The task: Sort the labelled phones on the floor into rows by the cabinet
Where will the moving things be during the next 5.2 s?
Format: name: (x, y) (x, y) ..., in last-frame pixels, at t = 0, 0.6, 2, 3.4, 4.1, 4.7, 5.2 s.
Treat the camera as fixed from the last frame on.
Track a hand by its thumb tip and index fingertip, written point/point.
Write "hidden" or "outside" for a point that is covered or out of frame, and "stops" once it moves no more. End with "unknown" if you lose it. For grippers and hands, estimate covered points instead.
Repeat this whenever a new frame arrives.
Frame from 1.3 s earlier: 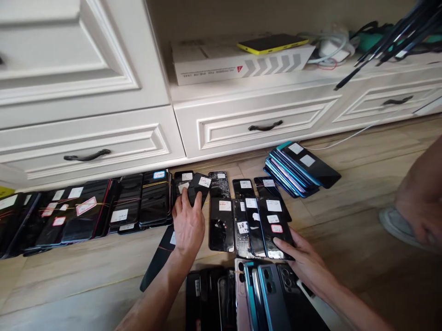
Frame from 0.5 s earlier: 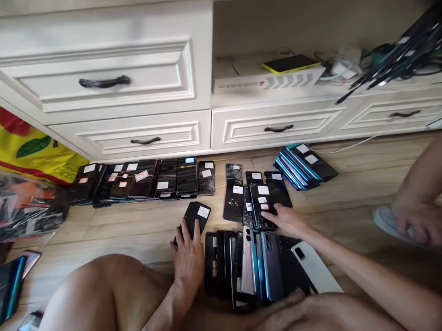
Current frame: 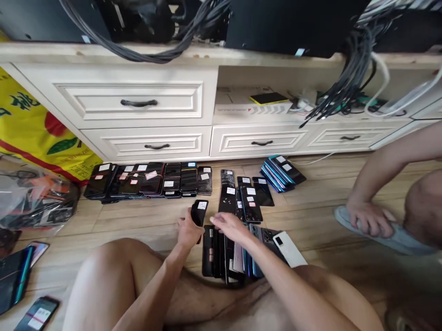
dark blue phone with small label on its back: (198, 215) (206, 238) (219, 229) (212, 245) (218, 231) (205, 249) (200, 249)
blue-backed phone with white label: (182, 233) (187, 238) (190, 230) (192, 247) (192, 249) (187, 251) (193, 245)
left hand: (201, 229)/(191, 209) (195, 244)/(197, 229) (193, 241)/(197, 226) (211, 245)/(217, 238) (192, 238)/(207, 243) (215, 264)/(216, 244) (211, 278)/(211, 251)
right hand: (211, 217)/(211, 221) (209, 236)/(205, 231) (228, 225)/(217, 216) (220, 228)/(216, 240) (231, 221)/(225, 227) (214, 233)/(212, 236) (217, 241)/(214, 245)

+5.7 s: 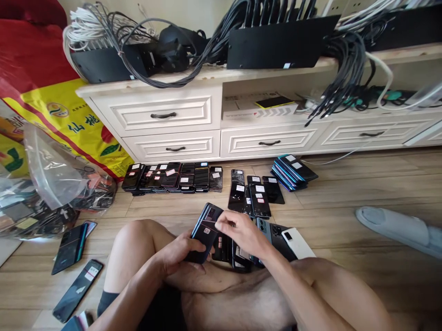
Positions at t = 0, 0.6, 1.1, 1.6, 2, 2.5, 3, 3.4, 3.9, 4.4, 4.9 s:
dark blue phone with small label on its back: (205, 233) (210, 255) (203, 246) (197, 242) (197, 239) (202, 234) (207, 226) (194, 217) (178, 207) (144, 165) (141, 171)
left hand: (206, 248)/(212, 243) (204, 278)/(208, 280) (202, 267)/(205, 264) (200, 254)/(213, 250) (201, 250)/(211, 239) (200, 247)/(201, 228) (190, 246)/(199, 237) (203, 236)/(210, 226) (182, 213)/(183, 207) (147, 174)/(142, 164) (155, 171)/(150, 166)
right hand: (216, 222)/(221, 230) (232, 203)/(232, 209) (228, 216)/(233, 220) (217, 215)/(211, 210) (221, 218)/(219, 220) (212, 240)/(209, 245) (225, 212)/(220, 203) (211, 229)/(207, 221) (219, 212)/(219, 214) (214, 227)/(209, 231) (240, 198)/(237, 195)

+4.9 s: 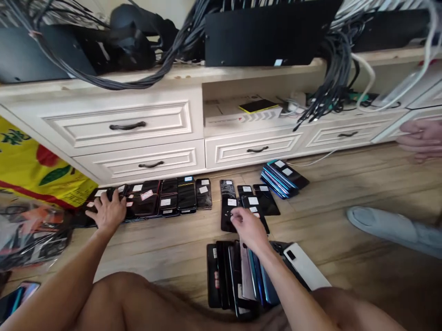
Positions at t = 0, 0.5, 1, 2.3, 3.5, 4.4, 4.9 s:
cracked light blue phone with three labels: (256, 213) (256, 213) hidden (241, 218) (239, 216) stops
red-edged black phone with white label: (229, 214) (229, 214) (231, 211) (196, 206) (199, 210) stops
left hand: (125, 196)/(118, 190) (205, 229)/(208, 222) (235, 214)/(231, 210) (219, 225)/(216, 216) (221, 229)/(215, 218) (216, 223)/(217, 220) (216, 224)/(215, 220)
right hand: (234, 220)/(231, 216) (245, 217)/(259, 215) unknown

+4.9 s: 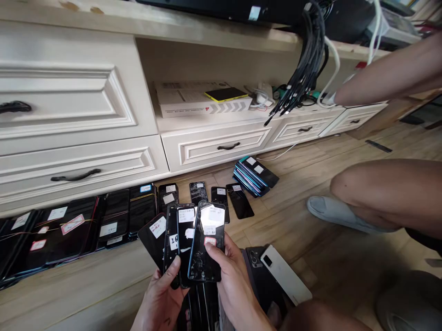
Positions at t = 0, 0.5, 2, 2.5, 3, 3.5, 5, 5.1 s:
cracked light blue phone with three labels: (207, 242) (208, 240) (207, 240) (209, 240) (213, 239) (216, 238) (229, 227) (229, 226)
dark purple phone with white stickers: (186, 244) (187, 242) (185, 243) (186, 243) (188, 241) (189, 242) (213, 223) (212, 222)
cracked black phone with number label: (172, 242) (172, 241) (170, 241) (170, 241) (170, 240) (169, 240) (190, 250) (191, 248)
red-edged black phone with white label: (155, 239) (155, 239) (152, 238) (152, 238) (152, 237) (151, 237) (180, 234) (182, 234)
left hand: (181, 253)/(182, 242) (181, 254)/(182, 242) (179, 255)/(179, 242) (179, 255)/(177, 241) (180, 252)/(179, 239) (177, 252)/(181, 240) (191, 247)/(190, 244) (193, 247)/(191, 243)
right hand: (207, 239)/(204, 229) (207, 240)/(205, 230) (208, 240)/(205, 231) (208, 241)/(206, 231) (216, 234)/(210, 226) (218, 231)/(212, 227) (228, 223)/(227, 219) (230, 222)/(228, 218)

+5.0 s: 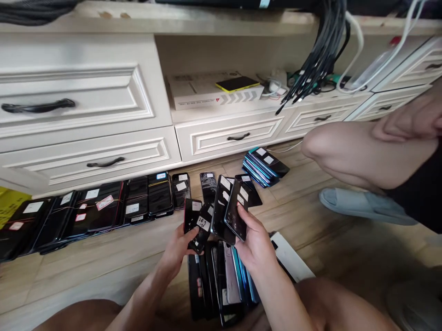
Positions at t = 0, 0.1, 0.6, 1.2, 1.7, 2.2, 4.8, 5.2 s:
cracked light blue phone with three labels: (237, 209) (237, 208) (237, 215) (159, 317) outside outside (188, 259) (178, 250)
dark purple phone with white stickers: (222, 205) (221, 204) (216, 212) (205, 291) (218, 322) (221, 318) (205, 258) (213, 249)
left hand: (202, 225)/(201, 224) (204, 225)/(202, 224) (191, 231)/(188, 218) (195, 330)/(185, 275) outside/(187, 290) outside/(190, 294) (195, 242)/(199, 226) (181, 230)/(181, 222)
right hand: (236, 204)/(235, 202) (238, 203)/(236, 201) (240, 213)/(237, 202) (217, 287)/(215, 238) (227, 325)/(211, 294) (229, 321)/(215, 291) (202, 253)/(205, 228) (209, 234)/(203, 229)

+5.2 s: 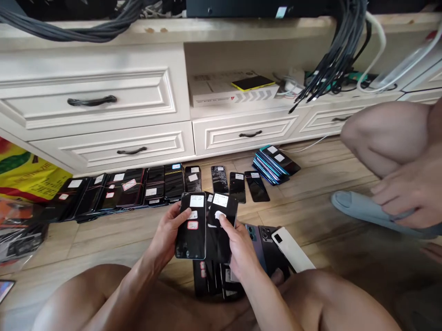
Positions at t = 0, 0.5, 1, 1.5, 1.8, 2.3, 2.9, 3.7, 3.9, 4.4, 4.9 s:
cracked light blue phone with three labels: (191, 225) (191, 221) (189, 221) (188, 224) (188, 224) (188, 224) (188, 225) (188, 225) (188, 225) (189, 225) (206, 247)
dark purple phone with white stickers: (221, 227) (219, 224) (218, 224) (218, 226) (217, 226) (217, 226) (218, 227) (217, 227) (217, 227) (217, 226) (205, 239)
left hand: (195, 209)/(194, 204) (193, 206)/(192, 202) (192, 206)/(191, 201) (193, 210)/(194, 210) (193, 209)/(194, 209) (193, 209)/(194, 209) (193, 209)/(194, 208) (194, 209)/(194, 209) (194, 209)/(194, 209) (195, 208)/(195, 209) (205, 219)/(205, 214)
right hand: (219, 213)/(213, 212) (218, 210)/(211, 209) (216, 211)/(210, 210) (214, 213)/(209, 213) (214, 213)/(209, 213) (213, 213)/(210, 212) (215, 213)/(208, 212) (214, 214)/(208, 213) (214, 214)/(207, 213) (214, 213)/(207, 212) (204, 227)/(205, 214)

